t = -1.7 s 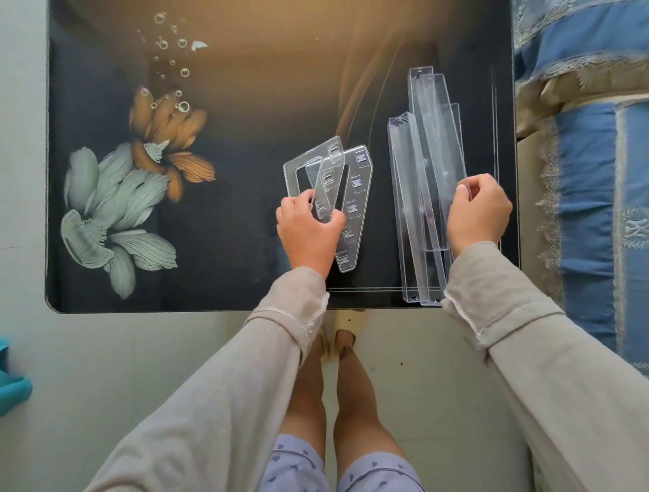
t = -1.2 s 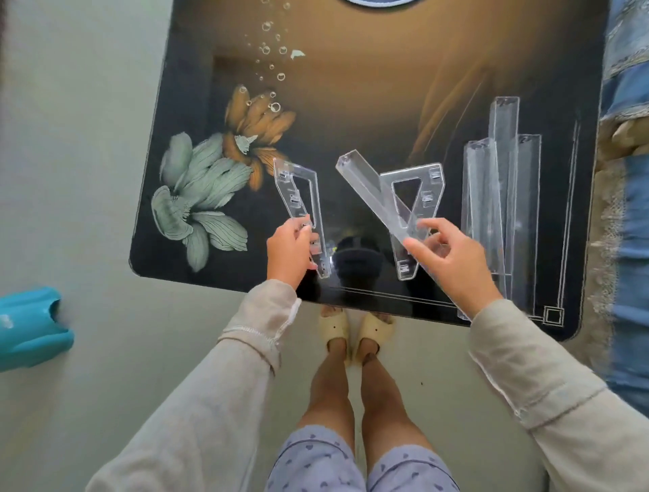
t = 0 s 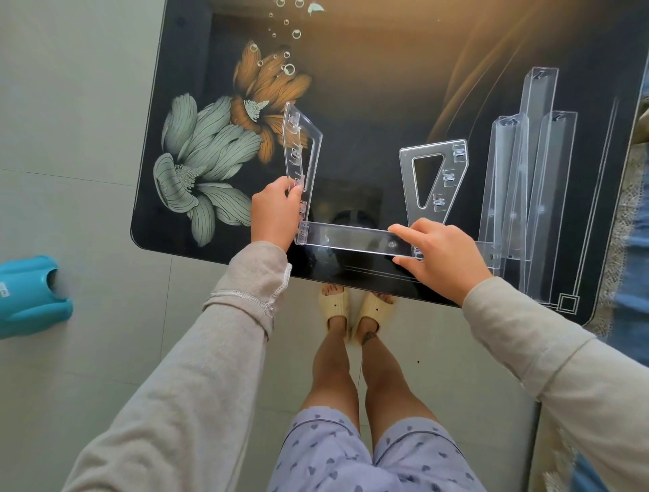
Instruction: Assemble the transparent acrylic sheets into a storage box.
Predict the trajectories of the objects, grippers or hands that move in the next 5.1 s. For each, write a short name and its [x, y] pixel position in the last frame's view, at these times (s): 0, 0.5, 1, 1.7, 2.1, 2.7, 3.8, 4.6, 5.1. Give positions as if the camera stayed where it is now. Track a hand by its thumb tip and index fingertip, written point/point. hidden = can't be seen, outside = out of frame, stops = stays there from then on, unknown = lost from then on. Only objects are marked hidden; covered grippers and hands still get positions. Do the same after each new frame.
clear acrylic triangular side panel: [302, 167] [305, 172] [305, 174] [337, 179] stops
clear acrylic triangular side panel: [432, 191] [432, 191] [432, 191] [433, 185] [436, 169] [456, 187] [470, 196] [484, 208] [506, 201]
long clear acrylic tray: [396, 244] [395, 252] [374, 255] [369, 256] [369, 256] [371, 258] [358, 249] [368, 254] [382, 250]
left hand: [297, 181]/[298, 187] [305, 237]/[302, 224] [284, 232]/[282, 216] [419, 211]/[415, 191] [426, 211]/[425, 189] [415, 296]/[426, 270] [414, 268]/[421, 241] [417, 288]/[429, 260] [435, 279]/[446, 252]
right hand: [392, 254]/[388, 224] [388, 260]/[385, 229] [378, 260]/[375, 232] [452, 214]/[456, 199] [433, 201]/[441, 201] [458, 213]/[450, 211] [469, 217]/[458, 219] [479, 223]/[473, 240] [579, 233]/[577, 221]

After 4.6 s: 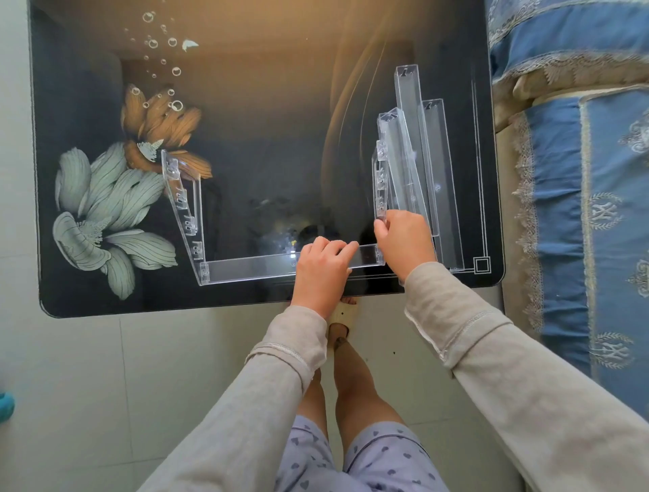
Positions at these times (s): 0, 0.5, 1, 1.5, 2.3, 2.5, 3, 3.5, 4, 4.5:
clear acrylic triangular side panel: [186, 211] [186, 211] [186, 211] [173, 205] [185, 203] [189, 198] [199, 198] [202, 205] stops
clear acrylic triangular side panel: [381, 198] [394, 188] [394, 188] [394, 188] [394, 188] [394, 188] [394, 188] [394, 188] [399, 191] [395, 182]
long clear acrylic tray: [292, 265] [305, 258] stops
long clear acrylic tray: [444, 185] [444, 185] [459, 179] [330, 217] [301, 231] stops
left hand: [345, 286]/[349, 257] [359, 272]/[363, 245] [342, 262]/[342, 234] [214, 253]/[191, 234] [208, 256]/[208, 242] [211, 233]/[210, 237] [208, 233]/[204, 235] [355, 237]/[351, 212] [386, 228]/[381, 206] [339, 245]/[331, 215]
right hand: [381, 212]/[383, 228] [467, 201]/[465, 191] [485, 193]/[474, 187] [321, 233]/[323, 208] [294, 245]/[287, 220] [297, 244]/[289, 219] [299, 243]/[292, 213] [417, 239]/[421, 222] [406, 220]/[415, 209] [435, 179]/[438, 172]

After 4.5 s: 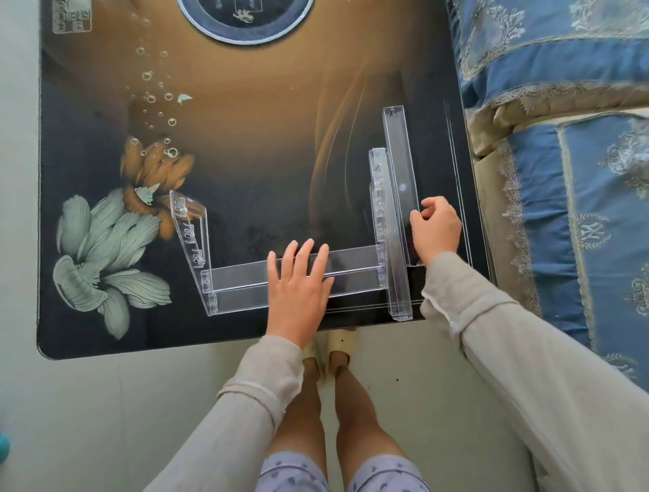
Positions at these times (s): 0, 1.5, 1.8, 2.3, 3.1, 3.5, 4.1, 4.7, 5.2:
long clear acrylic tray: [403, 185] [282, 254] [286, 243] [286, 241] [289, 240] stops
left hand: [327, 278]/[319, 249] [202, 281]/[190, 248] [200, 276]/[195, 247] [202, 271]/[202, 249] [286, 262]/[284, 232] [371, 241]/[365, 209] [373, 236]/[367, 208] [373, 238]/[368, 211] [372, 242]/[369, 217]
right hand: [417, 211]/[420, 204] [281, 266]/[269, 238] [288, 255]/[276, 228] [282, 248]/[270, 221] [385, 253]/[391, 230] [385, 242]/[389, 244] [385, 243]/[390, 251] [384, 253]/[390, 255] [380, 253]/[386, 253]

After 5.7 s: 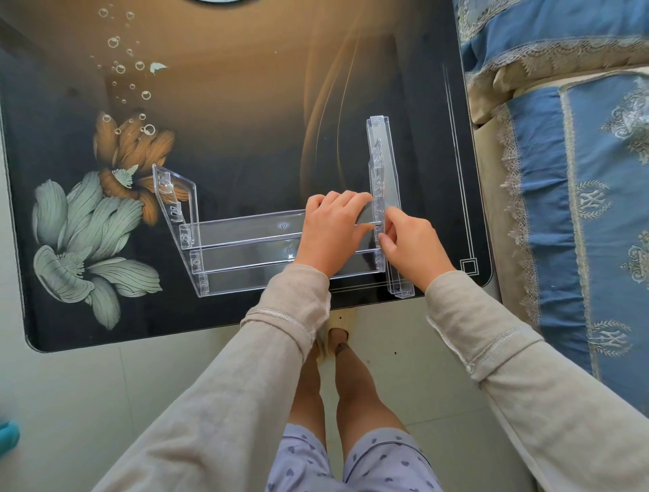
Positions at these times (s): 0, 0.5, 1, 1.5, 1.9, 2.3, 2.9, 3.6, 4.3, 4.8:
long clear acrylic tray: [390, 206] [390, 206] [390, 206] [390, 206] [390, 206] [392, 206] [436, 178] [271, 202] [278, 205] [279, 204]
left hand: [368, 221]/[365, 196] [369, 218]/[364, 193] [369, 224]/[364, 198] [367, 226]/[364, 200] [349, 252]/[343, 213] [320, 265]/[310, 230] [300, 262]/[295, 230] [193, 235]/[178, 209] [185, 239]/[177, 211] [177, 215]/[181, 205]
right hand: [377, 231]/[382, 230] [378, 231]/[383, 234] [379, 231]/[385, 233] [382, 229]/[386, 233] [405, 227]/[405, 225] [387, 217]/[401, 210] [446, 194]/[434, 174] [273, 218]/[269, 190] [281, 218]/[272, 189] [282, 213]/[272, 185]

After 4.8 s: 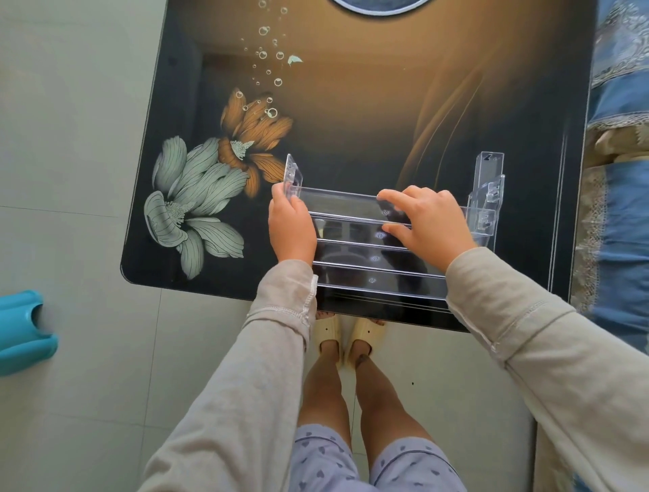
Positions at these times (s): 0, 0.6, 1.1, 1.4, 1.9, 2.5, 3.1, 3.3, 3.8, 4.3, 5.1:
clear acrylic triangular side panel: [293, 203] [300, 223] [300, 223] [300, 223] [300, 223] [300, 223] [300, 223] [300, 223] [298, 213] stops
clear acrylic triangular side panel: [484, 223] [484, 223] [490, 238] stops
long clear acrylic tray: [482, 235] [482, 235] [482, 235] [482, 235] [482, 235] [482, 235] [501, 246] [510, 245] [488, 204] [398, 191] [403, 189]
left hand: [287, 196]/[289, 188] [433, 230]/[440, 209] [486, 227]/[475, 196] [483, 226]/[473, 196] [477, 226]/[470, 200] [397, 257]/[391, 220] [386, 262]/[380, 224] [393, 255]/[391, 218] [303, 207]/[283, 175] [299, 200]/[297, 169] [302, 174]/[309, 160]
right hand: [381, 219]/[378, 190] [486, 243]/[503, 221] [484, 233]/[477, 236] [484, 233]/[477, 241] [478, 233]/[474, 234] [506, 240]/[494, 241] [490, 243]/[505, 235] [494, 252]/[516, 240] [469, 219]/[482, 166] [388, 199]/[371, 163] [396, 198]/[376, 163]

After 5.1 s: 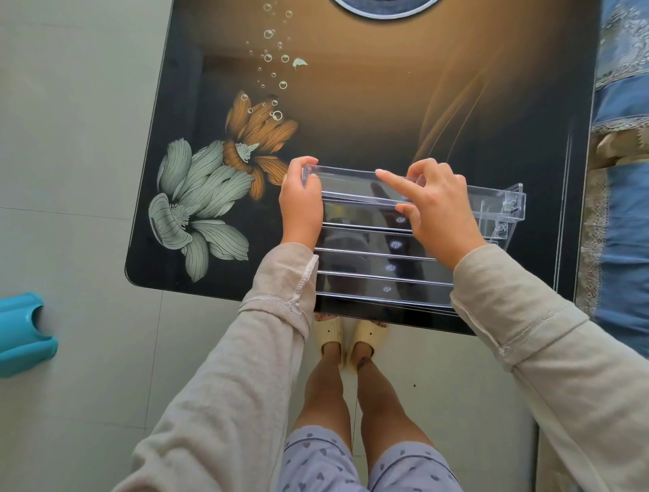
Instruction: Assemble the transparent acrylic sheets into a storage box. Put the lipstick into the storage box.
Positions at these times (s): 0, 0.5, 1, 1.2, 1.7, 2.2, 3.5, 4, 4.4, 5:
clear acrylic triangular side panel: [307, 215] [312, 219] [308, 226] [308, 226] [308, 226] [308, 226] [302, 236] stops
clear acrylic triangular side panel: [501, 233] [501, 233] [501, 233] [501, 233] [509, 251] [511, 250] [514, 275] [499, 287] stops
left hand: [309, 177]/[316, 163] [307, 180]/[317, 176] [402, 179]/[392, 149] [512, 203]/[506, 158] [515, 207]/[515, 176] [511, 205]/[512, 178] [331, 327]/[342, 310] [244, 433]/[251, 431] [218, 421]/[229, 409] outside
right hand: [403, 202]/[384, 166] [401, 201]/[379, 168] [474, 214]/[492, 173] [507, 232]/[546, 201] [504, 221]/[507, 195] [503, 221]/[509, 195] [496, 279]/[488, 272] [482, 476]/[474, 466] [471, 430]/[459, 421] [323, 370]/[315, 385]

